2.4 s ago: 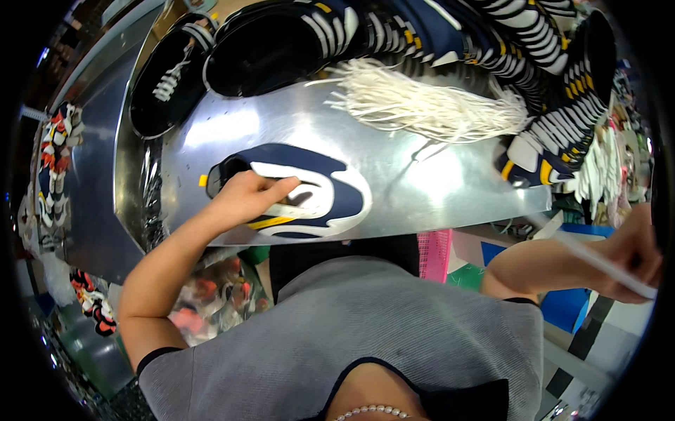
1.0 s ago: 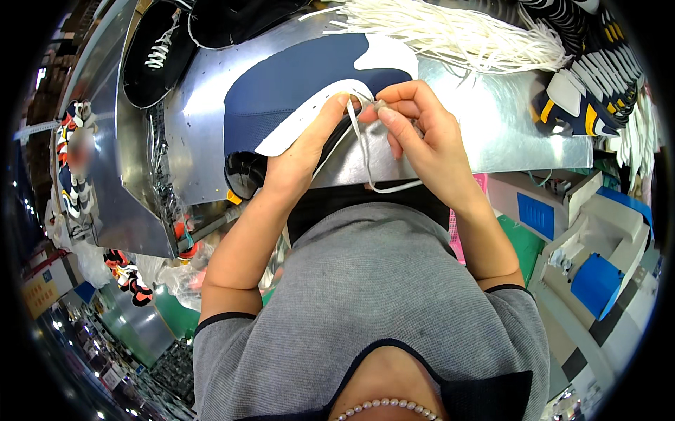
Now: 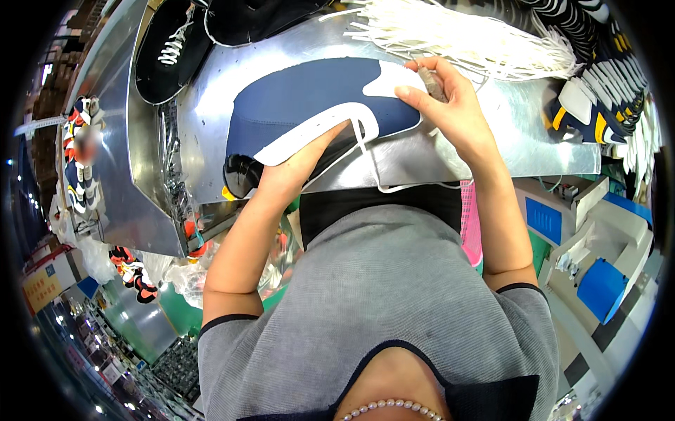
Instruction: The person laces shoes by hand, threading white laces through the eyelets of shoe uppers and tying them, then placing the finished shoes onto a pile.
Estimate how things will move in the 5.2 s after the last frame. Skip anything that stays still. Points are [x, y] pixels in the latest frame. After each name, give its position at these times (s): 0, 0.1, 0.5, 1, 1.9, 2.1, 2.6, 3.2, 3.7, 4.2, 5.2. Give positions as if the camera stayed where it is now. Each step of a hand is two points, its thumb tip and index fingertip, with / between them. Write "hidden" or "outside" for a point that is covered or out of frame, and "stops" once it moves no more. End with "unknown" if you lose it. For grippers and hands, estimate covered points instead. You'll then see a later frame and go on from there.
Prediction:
navy and white shoe upper: [316, 116] [316, 116] [312, 107] [313, 50] [340, 113] [336, 113] [341, 99] [348, 96] [338, 98] [308, 97] [330, 76]
white shoelace: [369, 158] [370, 159] [376, 155] [347, 84] [411, 114] [477, 107] [384, 94] [377, 77] [392, 82] [392, 129] [379, 146]
lacing awl: [430, 82] [429, 79] [426, 101] [398, 168] [462, 75] [441, 79] [400, 90] [402, 142] [429, 119] [458, 93] [448, 83]
left hand: [346, 125]/[341, 111] [337, 117]/[332, 103] [333, 144]/[325, 128] [315, 104]/[307, 87] [344, 151]/[335, 132] [342, 153]/[332, 133] [374, 125]/[360, 120] [362, 120]/[351, 120] [360, 136]/[374, 118] [327, 150]/[346, 129] [346, 124]/[365, 107]
right hand: [396, 93]/[406, 77] [393, 85]/[405, 70] [396, 100]/[395, 98] [382, 180]/[386, 176] [444, 72]/[436, 68] [498, 58]/[489, 50] [367, 87]/[384, 85] [397, 138]/[401, 137] [380, 137]/[388, 121] [438, 110]/[428, 100] [427, 89]/[439, 68]

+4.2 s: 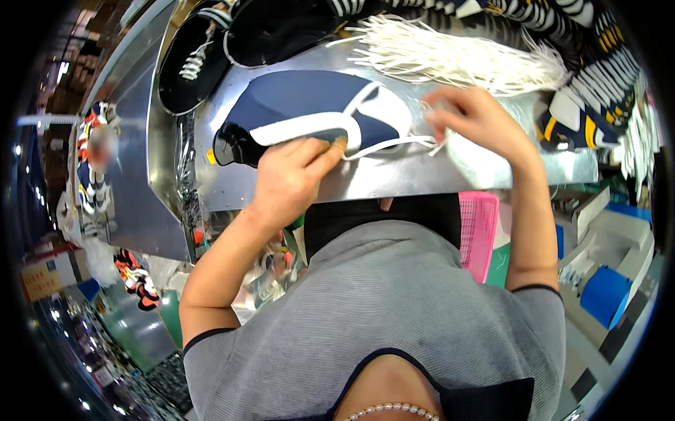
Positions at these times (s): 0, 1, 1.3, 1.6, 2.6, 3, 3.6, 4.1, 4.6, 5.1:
navy and white shoe upper: [311, 116] [331, 98] [326, 115] [331, 121] [332, 124] [358, 125] [357, 110] [342, 124] stops
white shoelace: [385, 144] [374, 160] [368, 159] [371, 160] [329, 136] [258, 142] [391, 137] [385, 144] [386, 144] [382, 166]
lacing awl: [443, 108] [435, 101] [425, 99] [424, 104] [427, 108] [455, 118] [422, 115] [395, 103] [407, 123] hidden
left hand: [328, 163]/[344, 144] [345, 141]/[361, 125] [353, 134]/[354, 145] [360, 141]/[361, 144] [248, 121]/[245, 119] [144, 138]/[143, 140] [366, 106]/[366, 99] [363, 95]/[365, 118] [366, 116]/[360, 108] [369, 129]/[371, 122]
right hand: [424, 125]/[417, 117] [416, 107]/[428, 87] [390, 108]/[407, 89] [390, 112]/[406, 98] [392, 111]/[405, 110] [425, 113]/[435, 118] [400, 117]/[396, 103] [373, 111]/[384, 93] [394, 118]/[398, 118] [377, 123]/[386, 112]

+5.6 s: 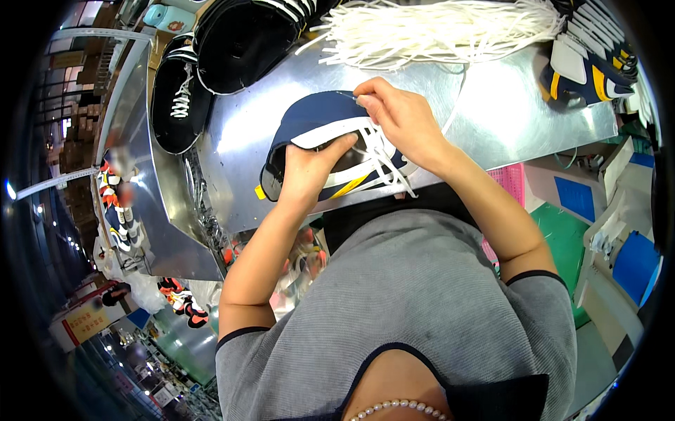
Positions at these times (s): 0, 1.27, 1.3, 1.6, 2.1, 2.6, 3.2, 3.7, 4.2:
navy and white shoe upper: [329, 137] [346, 133] [345, 132] [346, 132] [348, 132] [352, 131] [353, 131] [348, 141] [349, 146]
white shoelace: [378, 153] [364, 133] [363, 133] [368, 133] [372, 132] [371, 132] [374, 132] [380, 146] [378, 157]
lacing awl: hidden [395, 159] [394, 158] [397, 159] [394, 156] [395, 165] [396, 163] [430, 160] [388, 119]
left hand: [352, 136]/[346, 121] [354, 161]/[336, 151] [355, 161]/[337, 152] [356, 160]/[340, 154] [366, 168]/[351, 161] [362, 164]/[346, 154] [363, 166]/[349, 152] [364, 174]/[351, 166] [370, 184]/[360, 172]
right hand: [361, 100]/[362, 96] [385, 166]/[388, 154] [384, 166]/[388, 153] [389, 163]/[395, 152] [379, 161]/[389, 152] [391, 165]/[398, 158] [389, 160]/[398, 154] [408, 162]/[416, 151] [373, 121]/[368, 105]

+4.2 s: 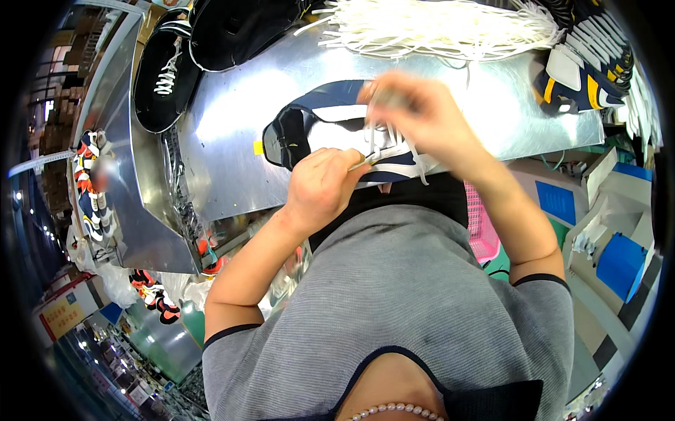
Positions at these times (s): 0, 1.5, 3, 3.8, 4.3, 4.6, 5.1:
navy and white shoe upper: [346, 128] [341, 128] [333, 94] [346, 101] [349, 104] [346, 112] [333, 120]
white shoelace: [380, 139] [365, 138] [377, 117] [380, 101] [376, 104] [373, 119] [373, 160]
lacing awl: [394, 100] hidden [406, 186] [416, 102] [400, 136] [398, 144] hidden
left hand: [364, 169]/[357, 154] [339, 133]/[320, 99] [355, 128]/[350, 108] [375, 131]/[354, 122] [373, 140]/[356, 128] [361, 149]/[352, 140] [350, 153]/[350, 146]
right hand: [379, 100]/[374, 83] [381, 130]/[384, 114] [384, 192]/[383, 185] [403, 108]/[409, 100] [394, 137]/[404, 132] [392, 148]/[403, 135] [378, 137]/[375, 122]

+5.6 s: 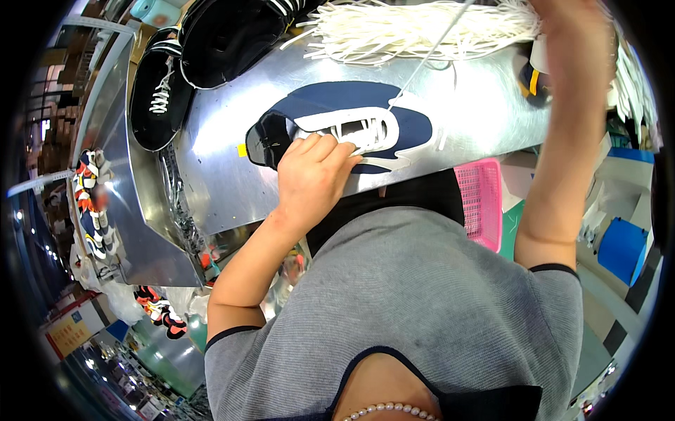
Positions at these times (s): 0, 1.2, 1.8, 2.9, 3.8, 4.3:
navy and white shoe upper: [343, 124] [330, 129] [325, 136] [330, 138] [341, 136] [335, 129]
white shoelace: [395, 100] [360, 133] [345, 137] [344, 140] [362, 146] [351, 121]
lacing awl: hidden [371, 116] hidden [362, 134] [412, 168] [380, 127]
left hand: [354, 160]/[349, 148] [345, 128]/[329, 104] [321, 126]/[319, 107] [339, 137]/[323, 105] [329, 183]/[314, 142] [341, 156]/[332, 141]
right hand: outside [370, 120]/[374, 114] [351, 118]/[354, 110] [358, 136]/[347, 125] [382, 173]/[381, 167] [354, 129]/[357, 129]

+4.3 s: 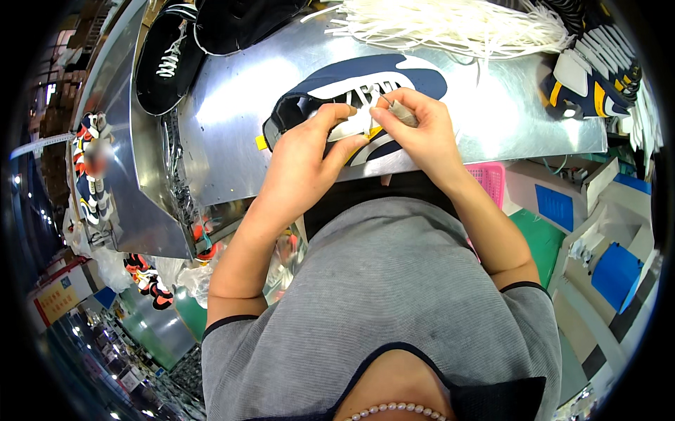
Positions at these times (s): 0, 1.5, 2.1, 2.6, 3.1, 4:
navy and white shoe upper: [353, 107] [352, 117] [356, 121] [355, 113] [169, 99] [169, 62]
white shoelace: [371, 102] [377, 107] [377, 126] [170, 65] stops
lacing awl: [402, 113] [409, 68] [392, 101] [444, 67] [433, 99] [442, 118]
navy and white shoe upper: [246, 23] [246, 23] [246, 23] [246, 23] [246, 23] [252, 1]
left hand: [356, 137]/[349, 120] [341, 173]/[334, 138] [347, 110]/[354, 82] [309, 144]/[287, 115] [198, 97]/[191, 95] outside
right hand: [375, 111]/[377, 111] [384, 58]/[384, 54] [371, 106]/[373, 98] [424, 64]/[420, 64] [412, 99]/[412, 93] [437, 128]/[440, 119]

